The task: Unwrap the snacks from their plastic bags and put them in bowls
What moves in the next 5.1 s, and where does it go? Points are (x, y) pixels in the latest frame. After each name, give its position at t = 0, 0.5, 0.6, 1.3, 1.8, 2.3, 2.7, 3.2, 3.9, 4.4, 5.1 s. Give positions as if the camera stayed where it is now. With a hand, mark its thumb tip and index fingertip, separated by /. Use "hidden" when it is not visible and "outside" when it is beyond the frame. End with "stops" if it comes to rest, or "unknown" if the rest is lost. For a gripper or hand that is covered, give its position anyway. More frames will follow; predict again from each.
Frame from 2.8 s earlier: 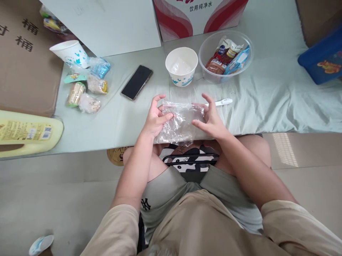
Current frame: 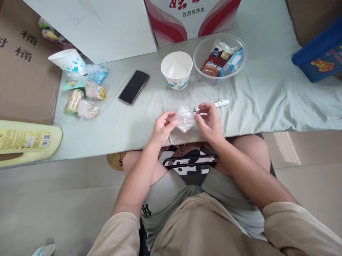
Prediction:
clear plastic wrap: (185, 118) (183, 122) (183, 119) (181, 93) (178, 73) stops
yellow snack packet: (96, 92) (96, 92) (96, 92) (96, 92) (96, 92) (96, 92) (92, 87) (164, 109) (178, 111) (183, 120) (161, 105)
clear plastic wrap: (94, 91) (94, 91) (94, 91) (94, 91) (94, 91) (94, 91) (91, 85) (164, 107) (178, 110) (182, 120) (161, 105)
white utility knife: (216, 104) (216, 104) (216, 104) (216, 104) (216, 104) (216, 104) (216, 104) (216, 104) (216, 104) (216, 104) (204, 108)
left hand: (179, 119)/(178, 115) (183, 123)/(177, 113) (186, 125)/(179, 118) (179, 79)/(181, 73) (168, 49)/(169, 56) (97, 97)/(88, 90) (104, 89)/(92, 88) (153, 113)/(155, 101) (184, 125)/(171, 96) (178, 125)/(170, 98) (162, 107)/(150, 96)
right hand: (194, 115)/(196, 108) (185, 124)/(186, 111) (185, 123)/(187, 110) (189, 119)/(186, 112) (189, 119)/(186, 114) (187, 124)/(185, 119) (188, 124)/(185, 118) (190, 119)/(186, 115) (184, 128)/(180, 120) (185, 127)/(188, 109) (209, 111)/(205, 103)

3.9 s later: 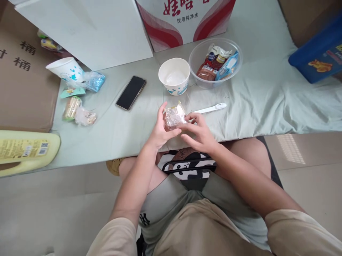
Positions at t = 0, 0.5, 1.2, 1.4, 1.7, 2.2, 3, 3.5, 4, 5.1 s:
yellow snack packet: (175, 117) (180, 125) (158, 111) (158, 111) (168, 113) (156, 108) (179, 123) (178, 125) (185, 122) (178, 128)
clear plastic wrap: (175, 115) (180, 126) (158, 110) (158, 109) (170, 111) (157, 107) (178, 120) (169, 120) (176, 120) (175, 129)
white utility knife: (209, 110) (209, 110) (202, 112) (201, 110) (185, 122) (186, 120) (205, 115) stops
left hand: (181, 131)/(167, 101) (175, 130)/(167, 104) (159, 113)/(146, 102) (165, 118)/(149, 101) (176, 123)/(162, 106) (162, 115)/(144, 99) (178, 125)/(173, 117) (159, 117)/(154, 111) (151, 121)/(150, 110) (146, 130)/(148, 127)
right hand: (181, 134)/(177, 126) (183, 132)/(186, 114) (207, 115)/(203, 107) (203, 114)/(200, 111) (188, 123)/(185, 126) (191, 122)/(186, 122) (194, 121)/(190, 114) (190, 127)/(185, 122) (210, 116)/(203, 111) (217, 125)/(210, 116)

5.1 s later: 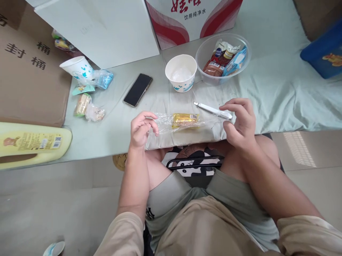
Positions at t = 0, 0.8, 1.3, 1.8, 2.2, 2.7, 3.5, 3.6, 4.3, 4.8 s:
yellow snack packet: (185, 120) (188, 125) (199, 122) (213, 49) (212, 60) (208, 64) stops
clear plastic wrap: (182, 124) (186, 141) (183, 139) (192, 130) (187, 127) (187, 127) (187, 136) (186, 137) (193, 115) (183, 113)
left hand: (153, 124)/(155, 122) (173, 119)/(173, 123) (164, 110)/(165, 117) (165, 112)/(166, 117) (164, 112)/(166, 116) (163, 112)/(165, 116) (164, 115)/(165, 107) (162, 112)/(161, 102) (167, 123)/(168, 125) (156, 110)/(155, 116)
right hand: (223, 120)/(217, 111) (199, 131)/(191, 123) (204, 126)/(198, 117) (223, 44)/(213, 42) (220, 54)/(215, 47) (214, 74)/(193, 71) (220, 131)/(218, 133) (223, 132)/(221, 133) (227, 118)/(227, 117) (219, 103)/(217, 114)

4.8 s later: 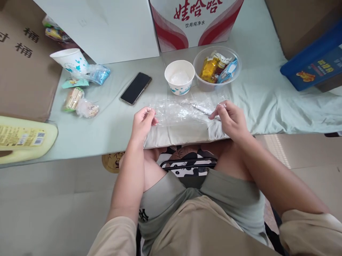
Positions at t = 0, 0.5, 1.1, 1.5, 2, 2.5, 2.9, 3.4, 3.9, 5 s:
clear plastic wrap: (183, 112) (177, 116) (180, 117) (179, 115) (183, 126) (189, 142) (186, 118) (185, 114) (190, 133) (184, 113)
left hand: (156, 108)/(154, 115) (153, 108)/(152, 113) (156, 107)/(149, 101) (157, 104)/(149, 94) (161, 107)/(159, 98) (177, 119)/(173, 105) (174, 111)/(174, 107) (178, 115)/(177, 109) (171, 115)/(171, 119) (177, 109)/(176, 109)
right hand: (216, 105)/(213, 115) (204, 112)/(203, 109) (207, 114)/(206, 104) (206, 118)/(203, 106) (204, 127)/(203, 111) (186, 129)/(186, 128) (192, 113)/(194, 115) (194, 115)/(190, 110) (198, 115)/(197, 119) (191, 115)/(194, 116)

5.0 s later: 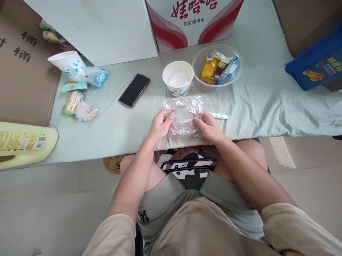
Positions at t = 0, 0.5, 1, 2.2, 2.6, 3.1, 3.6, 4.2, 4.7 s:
clear plastic wrap: (183, 116) (186, 117) (185, 121) (185, 127) (188, 129) (188, 118) (165, 107) (182, 77) (180, 77)
left hand: (176, 112)/(175, 111) (172, 115)/(171, 113) (173, 121)/(171, 116) (183, 123)/(182, 120) (179, 122)/(180, 124) (187, 126)/(184, 119) (169, 110)/(162, 112) (177, 83)/(176, 79) unknown
right hand: (191, 118)/(194, 119) (197, 115)/(195, 111) (194, 119)/(197, 110) (186, 125)/(187, 126) (196, 119)/(193, 125) (188, 122)/(191, 114) (187, 121)/(188, 124) stops

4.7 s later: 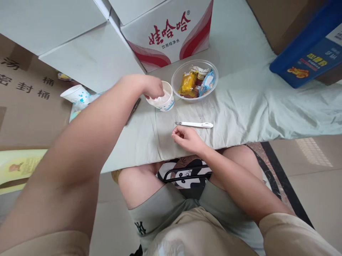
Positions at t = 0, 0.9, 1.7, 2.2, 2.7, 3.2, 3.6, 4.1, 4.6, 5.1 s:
white utility knife: (194, 124) (194, 124) (194, 124) (188, 126) (162, 134) (163, 134) (181, 125) (169, 136) stops
plastic-wrapped pale orange snack: (88, 136) (88, 138) (178, 132) (138, 126) (146, 126) (136, 124) (162, 133) (159, 135) (165, 138) (164, 134)
right hand: (172, 136)/(173, 138) (172, 141)/(175, 142) (180, 132)/(179, 121) (194, 126)/(191, 119) (174, 134)/(175, 134) (179, 132)/(176, 130) (196, 123)/(194, 119) (181, 133)/(179, 123) (179, 135)/(177, 130) (191, 125)/(192, 122)

